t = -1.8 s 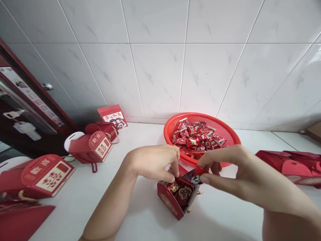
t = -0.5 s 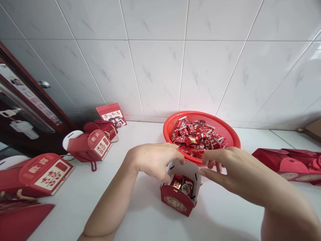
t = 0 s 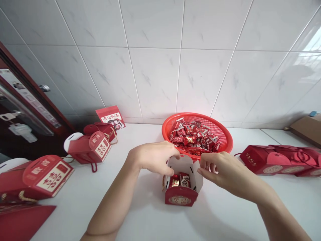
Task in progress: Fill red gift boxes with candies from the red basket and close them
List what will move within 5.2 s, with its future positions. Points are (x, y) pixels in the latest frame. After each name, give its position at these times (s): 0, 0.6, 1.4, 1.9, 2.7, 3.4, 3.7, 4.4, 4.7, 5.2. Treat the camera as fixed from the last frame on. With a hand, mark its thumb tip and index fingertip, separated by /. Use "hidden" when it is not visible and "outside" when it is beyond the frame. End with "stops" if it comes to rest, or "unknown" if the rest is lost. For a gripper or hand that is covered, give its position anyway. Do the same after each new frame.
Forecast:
red gift box with rope handle: (182, 184) (182, 192) (186, 189) (186, 189) (186, 189) (186, 189) (190, 192) (221, 188) (225, 187) (235, 167)
left hand: (172, 174)/(179, 162) (184, 180)/(176, 172) (177, 178)/(184, 179) (176, 178)/(178, 174) (178, 177)/(185, 177) (179, 177)/(186, 177) (188, 188)/(188, 182) (219, 188)/(210, 178) (225, 180)/(219, 179) (210, 168)/(213, 169)
right hand: (200, 167)/(208, 175) (184, 169)/(185, 180) (196, 196)/(198, 189) (196, 182)/(206, 185) (194, 182)/(206, 187) (195, 174)/(198, 182) (198, 175)/(196, 174) (228, 167)/(240, 171) (222, 190)/(222, 183) (238, 171)/(230, 163)

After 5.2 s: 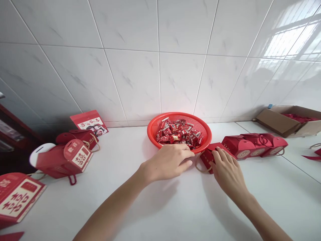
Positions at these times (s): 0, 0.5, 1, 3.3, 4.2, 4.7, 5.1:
red gift box with rope handle: (213, 157) (222, 148) (230, 146) (234, 148) stops
red patterned gift box with gold characters: hidden hidden hidden (98, 199) (170, 173) (167, 172) (166, 169)
left hand: (191, 161)/(194, 161) (180, 151)/(185, 151) (165, 138)/(170, 136) (91, 176)/(90, 181) (167, 166)/(175, 149) (160, 156)/(166, 154) (163, 145)/(161, 147)
right hand: (217, 160)/(211, 155) (222, 147)/(221, 146) (216, 148)/(218, 146) (184, 191)/(195, 202) (184, 153)/(173, 148) (182, 155)/(173, 151) (178, 156)/(178, 160)

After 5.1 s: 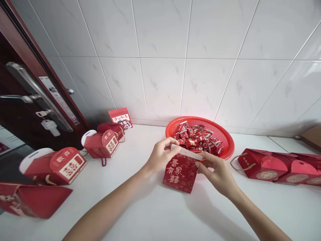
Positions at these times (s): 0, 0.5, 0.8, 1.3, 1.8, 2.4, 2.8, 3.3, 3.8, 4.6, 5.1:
red patterned gift box with gold characters: (181, 171) (182, 172) (182, 174) (184, 176) (186, 179) (183, 172) (183, 172) (187, 173) stops
left hand: (181, 147)/(178, 148) (182, 151)/(179, 150) (181, 157)/(179, 157) (178, 177)/(181, 185) (179, 191)/(187, 181) (179, 179)/(164, 180) (180, 164)/(174, 172) (183, 164)/(179, 172) (183, 155)/(180, 162) (191, 135)/(190, 127) (189, 133)/(190, 127)
right hand: (194, 160)/(194, 165) (195, 156)/(201, 169) (196, 156)/(202, 169) (198, 155)/(202, 167) (194, 175)/(191, 159) (197, 170)/(192, 160) (210, 145)/(209, 145) (207, 147)/(212, 145) (204, 134)/(207, 137) (203, 134)/(198, 134) (200, 138)/(200, 142)

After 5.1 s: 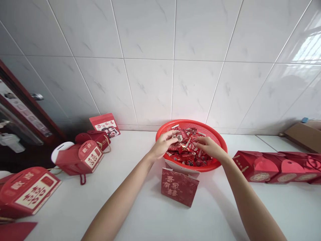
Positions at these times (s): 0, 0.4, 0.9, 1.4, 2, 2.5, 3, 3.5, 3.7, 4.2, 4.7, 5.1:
handful of red wrapped candies: (179, 138) (180, 138) (181, 139) (182, 133) (183, 134) (184, 133) (183, 133) (181, 132) (178, 131) (178, 130) (181, 132) (181, 131)
left hand: (181, 139)/(182, 133) (183, 139)/(182, 138) (186, 143)/(184, 138) (184, 136)/(184, 142) (186, 138)/(185, 142) (186, 137)/(185, 143) (186, 137)/(185, 142) (185, 135)/(184, 142) (181, 133)/(183, 137) stops
right hand: (193, 143)/(193, 148) (199, 135)/(198, 134) (193, 137)/(199, 137) (199, 143)/(196, 144) (199, 145)/(190, 136) (195, 129)/(198, 129) (199, 133)/(197, 132) (198, 132)/(199, 126) (201, 129)/(203, 126) (197, 131)/(201, 130) (191, 131)/(195, 133) (194, 131)/(192, 133)

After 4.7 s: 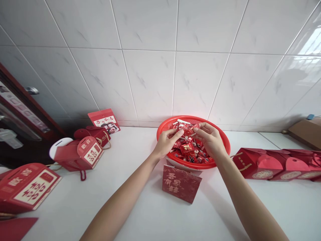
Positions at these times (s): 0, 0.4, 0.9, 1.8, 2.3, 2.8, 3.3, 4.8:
handful of red wrapped candies: (183, 128) (183, 128) (182, 127) (178, 124) (179, 125) (177, 123) (177, 124) (179, 124)
left hand: (185, 130)/(187, 134) (184, 130)/(186, 132) (184, 130)/(186, 132) (178, 124)/(179, 131) (178, 125)/(179, 131) (175, 123)/(176, 129) (176, 124)/(177, 129) (180, 125)/(178, 127)
right hand: (193, 127)/(197, 130) (197, 128)/(194, 129) (196, 156)/(194, 151) (190, 141)/(189, 139) (198, 140)/(198, 138) (198, 139)/(196, 134) (200, 128)/(200, 127) (212, 125)/(206, 126)

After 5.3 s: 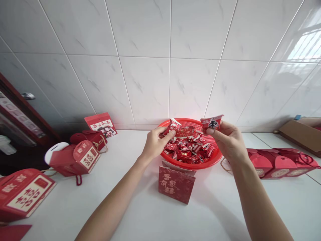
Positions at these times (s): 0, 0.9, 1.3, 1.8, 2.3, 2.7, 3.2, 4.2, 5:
red patterned gift box with gold characters: (176, 183) (176, 183) (176, 183) (176, 183) (176, 183) (176, 183) (176, 183) (178, 182) (176, 190)
handful of red wrapped candies: (176, 129) (175, 130) (175, 129) (175, 130) (185, 134) (188, 137) (206, 136) (191, 149) (184, 163)
left hand: (177, 132)/(174, 136) (179, 133)/(178, 138) (175, 132)/(181, 135) (177, 132)/(179, 128) (181, 137)/(182, 135) (183, 143)/(182, 134) (171, 171)/(172, 177) (179, 171)/(179, 162) (171, 181)/(175, 177)
right hand: (204, 130)/(205, 127) (206, 130)/(207, 128) (194, 136)/(191, 133) (192, 133)/(192, 130) (191, 132)/(190, 128) (186, 137)/(185, 134) (204, 133)/(204, 132) (189, 152)/(187, 142) (182, 165)/(178, 163)

